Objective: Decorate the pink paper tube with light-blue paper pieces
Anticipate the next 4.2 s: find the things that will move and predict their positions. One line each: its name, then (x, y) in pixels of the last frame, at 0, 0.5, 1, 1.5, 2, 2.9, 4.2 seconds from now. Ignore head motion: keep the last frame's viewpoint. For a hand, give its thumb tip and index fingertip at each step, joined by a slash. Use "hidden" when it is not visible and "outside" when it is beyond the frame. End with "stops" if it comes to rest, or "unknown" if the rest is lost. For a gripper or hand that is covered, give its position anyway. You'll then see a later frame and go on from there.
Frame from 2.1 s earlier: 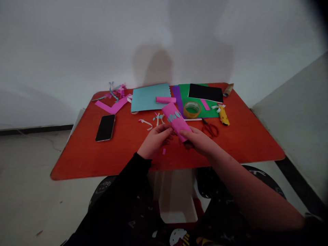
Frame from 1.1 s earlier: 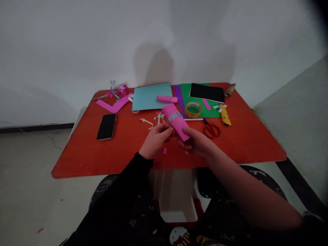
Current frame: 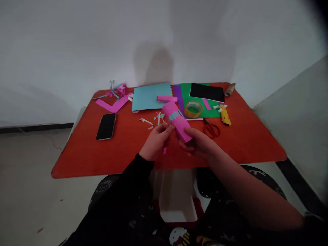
pink paper tube with blue decorations: (177, 122) (179, 121) (178, 121) (177, 121) (177, 122) (155, 117) (165, 122)
left hand: (176, 126)/(168, 133) (177, 127)/(169, 134) (177, 128)/(170, 133) (180, 132)/(173, 133) (177, 128)/(179, 130) (164, 123)/(163, 123) (170, 125)/(170, 125)
right hand: (183, 129)/(176, 136) (187, 128)/(178, 137) (185, 129)/(177, 138) (185, 129)/(178, 139) (181, 129)/(176, 140) (173, 129)/(171, 127) (174, 122)/(180, 117)

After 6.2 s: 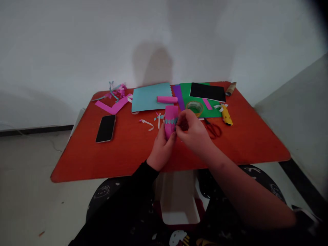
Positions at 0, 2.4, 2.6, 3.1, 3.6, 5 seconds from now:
right hand: (178, 128)/(179, 123) (176, 126)/(179, 121) (176, 127)/(178, 126) (175, 127)/(172, 127) stops

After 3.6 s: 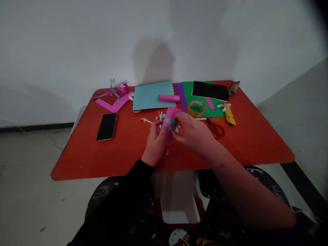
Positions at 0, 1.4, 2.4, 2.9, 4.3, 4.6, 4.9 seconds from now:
pink paper tube with blue decorations: (170, 125) (162, 123) (168, 124) (168, 124) (165, 121) (165, 121) (169, 123)
left hand: (166, 125)/(164, 124) (155, 121)/(164, 126) (167, 125)/(167, 126) (168, 127)/(167, 125) (167, 124)/(164, 123) (166, 124)/(164, 124) (171, 126)/(168, 125)
right hand: (175, 128)/(175, 125) (174, 127)/(175, 125) (174, 127)/(181, 130) (175, 126)/(180, 126) (176, 132)/(172, 130) (179, 123)/(185, 119) (176, 126)/(182, 122)

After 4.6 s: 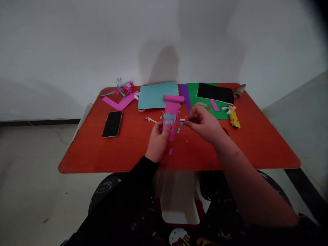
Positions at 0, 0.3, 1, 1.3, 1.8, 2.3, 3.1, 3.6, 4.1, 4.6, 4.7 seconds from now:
pink paper tube with blue decorations: (170, 121) (174, 123) (174, 123) (174, 122) (167, 120) (163, 117) (173, 120) (173, 119) (167, 117) (156, 115) (155, 115)
left hand: (171, 124)/(169, 124) (176, 125)/(172, 125) (179, 130)/(170, 128) (176, 126)/(171, 127) (169, 120)/(167, 125) (161, 117)/(166, 121) (177, 124)/(169, 124) (178, 128)/(168, 124) (162, 118)/(173, 121) (150, 116)/(161, 118) (149, 117)/(160, 118)
right hand: (184, 123)/(190, 120) (181, 126)/(187, 122) (181, 126)/(182, 123) (194, 114)/(194, 109) (179, 131)/(173, 127) (180, 123)/(182, 121) (180, 124)/(182, 125) (176, 124)/(188, 115) (199, 107)/(203, 108) (179, 126)/(177, 125) (176, 127)/(173, 124)

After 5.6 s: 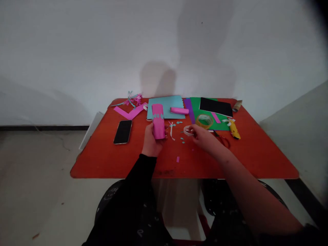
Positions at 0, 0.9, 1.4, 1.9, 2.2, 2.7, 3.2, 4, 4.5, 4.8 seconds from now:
pink paper tube with blue decorations: (158, 121) (148, 116) (148, 117) (154, 117) (154, 117) (152, 117) (150, 116) (154, 116) (178, 125) (181, 125)
thin white backing strip: (171, 131) (171, 131) (173, 142) hidden hidden hidden hidden hidden hidden hidden
thin white backing strip: hidden hidden hidden (179, 121) (178, 120) (173, 126) (172, 134) (172, 134) hidden hidden
left hand: (154, 122)/(162, 123) (145, 119)/(153, 117) (145, 119)/(153, 117) (150, 119)/(159, 118) (150, 119)/(158, 118) (148, 119)/(156, 117) (146, 118)/(154, 116) (150, 118)/(159, 117) (177, 127)/(181, 128) (182, 128)/(183, 126)
right hand: (194, 136)/(187, 132) (175, 126)/(169, 126) (179, 135)/(178, 137) (188, 133)/(182, 131) (186, 126)/(185, 128) (176, 125)/(177, 126) (168, 124)/(166, 125) (179, 133)/(175, 134) (194, 128)/(194, 127) (193, 128)/(193, 120)

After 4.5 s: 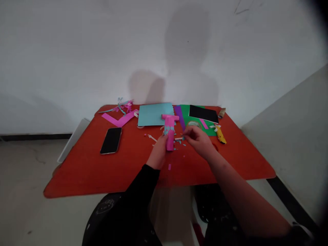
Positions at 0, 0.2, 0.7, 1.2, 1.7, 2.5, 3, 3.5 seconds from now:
pink paper tube with blue decorations: (170, 133) (173, 133) (176, 134) (177, 135) (177, 135) (169, 133) (171, 134) (173, 135)
small light-blue paper piece: hidden hidden hidden hidden hidden (175, 141) (173, 145) (179, 136)
left hand: (168, 134)/(173, 136) (174, 135)/(175, 133) (180, 140)/(179, 136) (182, 139)/(181, 136) (180, 140)/(179, 137) (171, 134)/(164, 127) unknown
right hand: (185, 136)/(185, 134) (184, 135)/(184, 127) (182, 136)/(185, 133) (183, 138)/(185, 136) (182, 138)/(185, 134) (179, 146)/(177, 147) (178, 148)/(173, 147) (181, 135)/(188, 135)

